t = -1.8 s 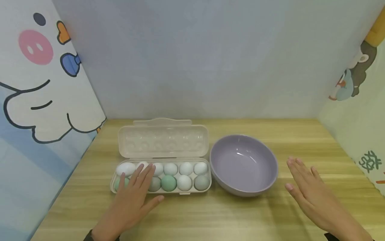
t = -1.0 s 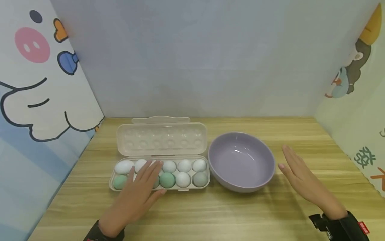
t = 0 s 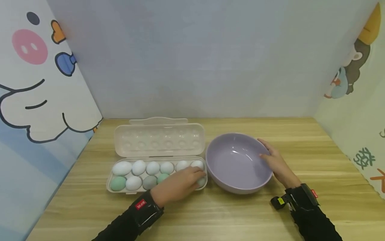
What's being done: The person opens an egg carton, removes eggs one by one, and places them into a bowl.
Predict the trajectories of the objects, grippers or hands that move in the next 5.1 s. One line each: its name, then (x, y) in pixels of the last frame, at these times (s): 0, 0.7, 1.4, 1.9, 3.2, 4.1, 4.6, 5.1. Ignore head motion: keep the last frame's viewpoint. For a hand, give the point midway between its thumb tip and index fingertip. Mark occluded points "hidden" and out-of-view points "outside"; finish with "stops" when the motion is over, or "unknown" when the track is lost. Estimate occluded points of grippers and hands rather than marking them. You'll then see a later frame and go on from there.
pale gray-green egg: (200, 182) (201, 181) (232, 152) (239, 166) (238, 162) stops
white egg: (197, 165) (197, 165) (197, 165) hidden (198, 167) (201, 157) (223, 159) (223, 165)
left hand: (200, 175) (199, 175) (226, 152) (231, 162) (198, 161) (200, 154) (219, 158) (220, 160)

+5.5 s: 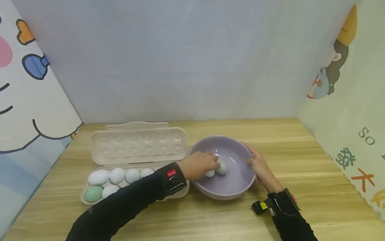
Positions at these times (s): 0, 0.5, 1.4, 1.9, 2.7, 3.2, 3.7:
white egg: hidden (164, 176) (163, 173) (163, 164) (213, 155) (212, 157) (211, 160)
left hand: (207, 168) (185, 156) (162, 171) (162, 163) (208, 155) stops

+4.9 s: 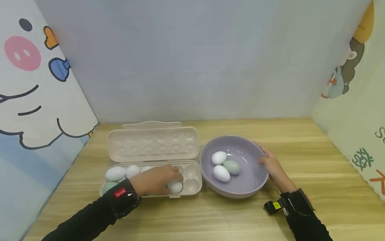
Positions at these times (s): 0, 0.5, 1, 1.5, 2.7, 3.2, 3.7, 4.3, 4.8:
white egg: hidden (174, 188) (190, 168) (226, 169) (236, 184) stops

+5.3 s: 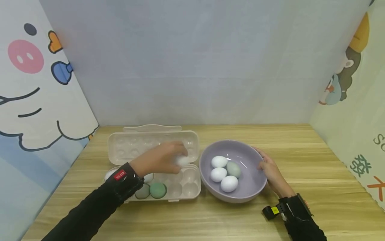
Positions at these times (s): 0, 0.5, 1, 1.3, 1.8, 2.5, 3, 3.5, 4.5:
white egg: (182, 160) (204, 163) (216, 175) (217, 178) (220, 183) stops
mint green egg: (158, 190) (158, 190) (158, 190) (158, 190) (158, 190) (158, 190) (159, 190) (159, 190) (199, 162)
left hand: (181, 161) (201, 162) (213, 171) (213, 174) (217, 178) (197, 165) (162, 183) (160, 184) (196, 162)

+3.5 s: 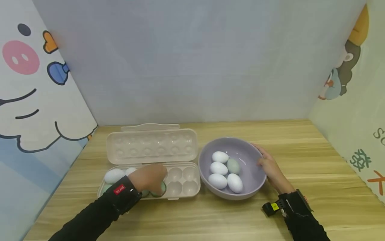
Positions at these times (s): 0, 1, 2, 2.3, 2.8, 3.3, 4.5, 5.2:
mint green egg: (159, 189) (197, 160) (247, 175) (247, 178) stops
white egg: (145, 176) (145, 176) (145, 176) (145, 176) (145, 176) hidden (148, 175) (160, 160)
left hand: (159, 183) (195, 160) (242, 171) (243, 173) (242, 174) (211, 156) (148, 172) (161, 159)

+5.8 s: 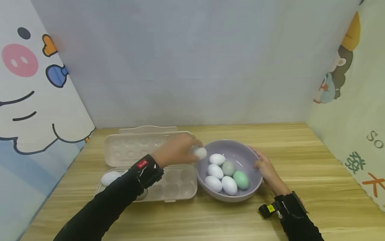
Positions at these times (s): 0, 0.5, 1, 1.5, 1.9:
white egg: (200, 153) (226, 154) (240, 161) (241, 166) (239, 163)
left hand: (197, 152) (222, 153) (235, 158) (236, 160) (235, 156)

